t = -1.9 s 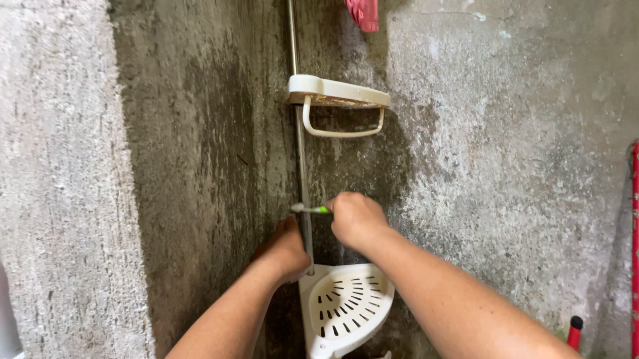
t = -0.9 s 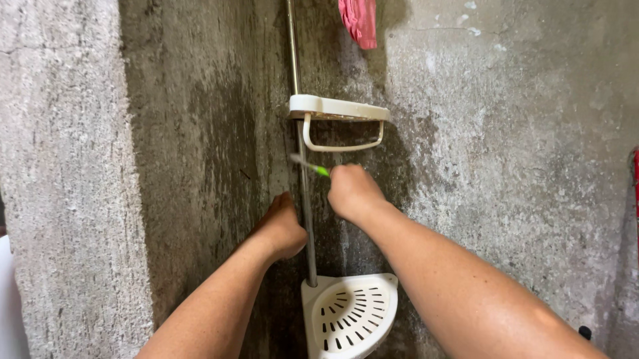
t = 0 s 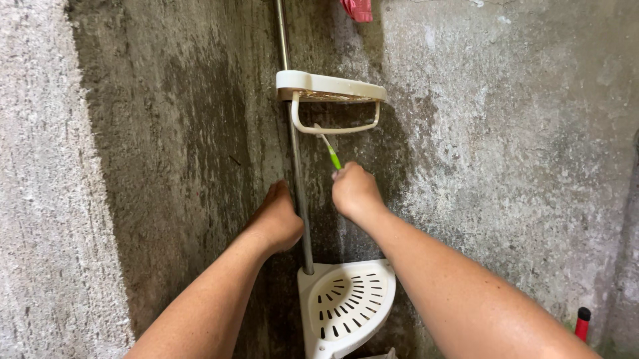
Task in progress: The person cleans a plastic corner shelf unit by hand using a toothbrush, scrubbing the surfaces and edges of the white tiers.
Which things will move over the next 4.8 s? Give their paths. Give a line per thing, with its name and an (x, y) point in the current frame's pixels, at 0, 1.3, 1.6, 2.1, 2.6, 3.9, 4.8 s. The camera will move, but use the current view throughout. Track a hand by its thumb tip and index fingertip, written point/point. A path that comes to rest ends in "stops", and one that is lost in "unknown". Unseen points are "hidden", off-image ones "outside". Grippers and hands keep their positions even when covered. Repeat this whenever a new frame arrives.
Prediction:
green and white toothbrush: (333, 158) (312, 202) (313, 212) (321, 193) (315, 184) (335, 267) (337, 292)
left hand: (295, 217)/(279, 179) (289, 217)/(278, 182) (286, 224)/(277, 185) (290, 227)/(280, 189) (294, 224)/(283, 187) (319, 306)/(321, 286) (321, 311)/(299, 276)
right hand: (338, 175)/(338, 181) (323, 214)/(318, 209) (330, 219)/(324, 209) (338, 203)/(336, 203) (323, 201)/(313, 206) (350, 281)/(351, 281) (353, 294)/(352, 303)

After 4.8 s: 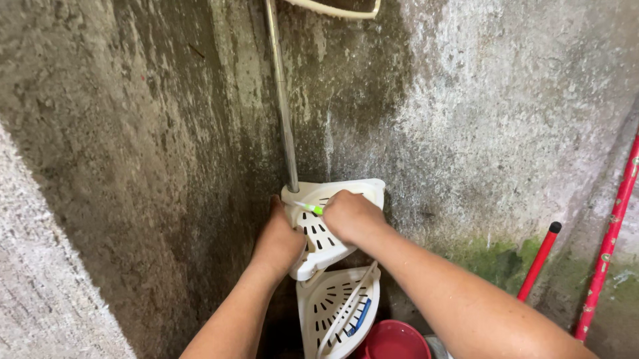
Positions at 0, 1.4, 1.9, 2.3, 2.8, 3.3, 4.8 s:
green and white toothbrush: (316, 209) (290, 199) (279, 210) (286, 199) (295, 194) (289, 197) (309, 194)
left hand: (299, 229)/(273, 193) (296, 205)/(301, 213) (276, 219)/(273, 226) (281, 205)/(279, 208) (284, 211)/(288, 210) (283, 206)/(297, 195) (292, 205)/(297, 194)
right hand: (334, 211)/(333, 220) (306, 217)/(302, 225) (314, 223)/(310, 208) (314, 226)/(310, 210) (315, 224)/(312, 211) (314, 222)/(309, 185) (319, 227)/(318, 213)

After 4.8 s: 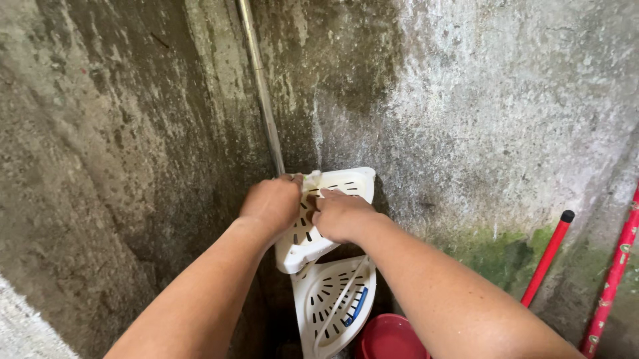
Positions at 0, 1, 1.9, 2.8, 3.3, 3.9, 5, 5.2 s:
green and white toothbrush: (305, 182) (294, 183) (294, 182) (289, 186) (285, 189) (280, 197) (308, 190) (305, 186)
left hand: (287, 194)/(292, 182) (283, 203)/(287, 197) (282, 197)/(283, 197) (277, 207)/(279, 200) (276, 209)/(276, 202) (271, 221)/(274, 202) (304, 229)/(290, 205) (298, 226)/(283, 201)
right hand: (314, 216)/(316, 202) (317, 211)/(314, 194) (319, 211)/(315, 194) (318, 211)/(316, 195) (318, 210)/(316, 193) (314, 211)/(312, 194) (327, 196)/(324, 195) (323, 195)/(304, 181)

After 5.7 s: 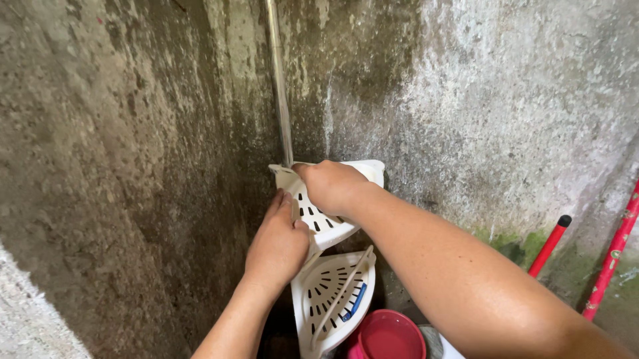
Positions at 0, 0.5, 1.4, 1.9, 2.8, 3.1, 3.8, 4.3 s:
green and white toothbrush: (293, 172) (291, 177) (300, 195) (311, 190) (309, 195) (301, 199) (310, 201) (315, 188)
left hand: (299, 220)/(287, 192) (290, 225)/(292, 200) (285, 228)/(291, 204) (281, 232)/(288, 202) (284, 230)/(267, 200) (285, 236)/(287, 211) (289, 234)/(295, 210) (282, 250)/(287, 223)
right hand: (316, 185)/(294, 169) (322, 189)/(296, 170) (319, 202)/(294, 182) (327, 199)/(311, 189) (320, 205)/(304, 188) (322, 211)/(306, 196) (329, 210)/(306, 194) (334, 200)/(314, 183)

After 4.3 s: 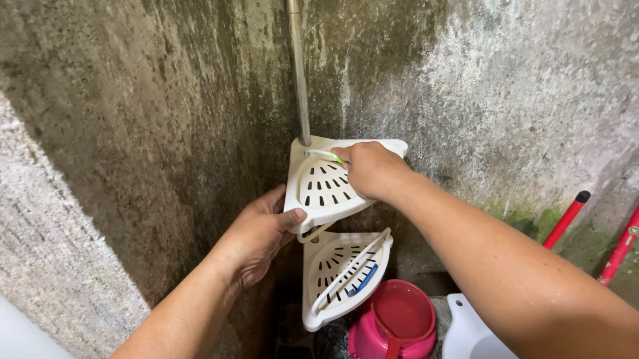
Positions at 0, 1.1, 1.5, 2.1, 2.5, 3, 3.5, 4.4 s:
green and white toothbrush: (334, 158) (319, 165) (328, 172) (330, 178) (336, 189) (342, 179) (335, 155) (339, 138)
left hand: (303, 210)/(307, 188) (311, 203)/(322, 188) (327, 218)/(327, 189) (321, 218)/(319, 190) (323, 214)/(320, 187) (328, 213)/(322, 188) (338, 211)/(327, 175) (317, 186)/(305, 157)
right hand: (352, 169)/(333, 153) (334, 175)/(315, 162) (339, 179)/(329, 165) (344, 185)/(330, 176) (350, 197)/(333, 190) (353, 185)/(340, 179) (351, 161)/(338, 153) (347, 145)/(340, 139)

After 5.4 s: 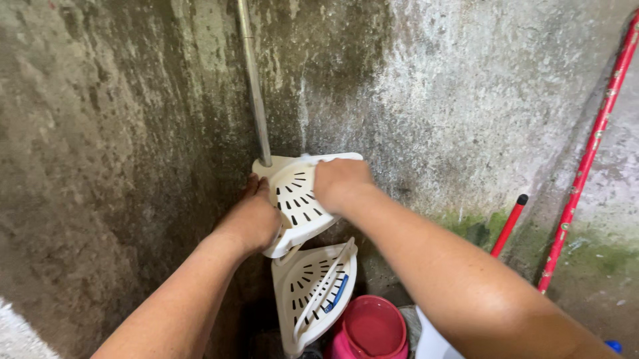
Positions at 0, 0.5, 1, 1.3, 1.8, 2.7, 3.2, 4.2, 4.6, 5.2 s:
green and white toothbrush: (313, 161) (331, 157) (356, 157) (319, 159) (347, 163) (357, 159) (292, 167) (366, 161) (349, 165) (337, 151)
left hand: (268, 212)/(260, 180) (266, 211)/(257, 181) (273, 206)/(266, 179) (287, 203)/(278, 179) (287, 206)/(281, 185) (292, 198)/(285, 176) stops
right hand: (324, 182)/(328, 181) (341, 172)/(343, 174) (359, 176)/(362, 178) (333, 180)/(331, 169) (358, 176)/(356, 172) (363, 173)/(361, 165) (300, 180)/(297, 172) (377, 169)/(371, 168) (360, 162)/(370, 164) (356, 160)/(351, 153)

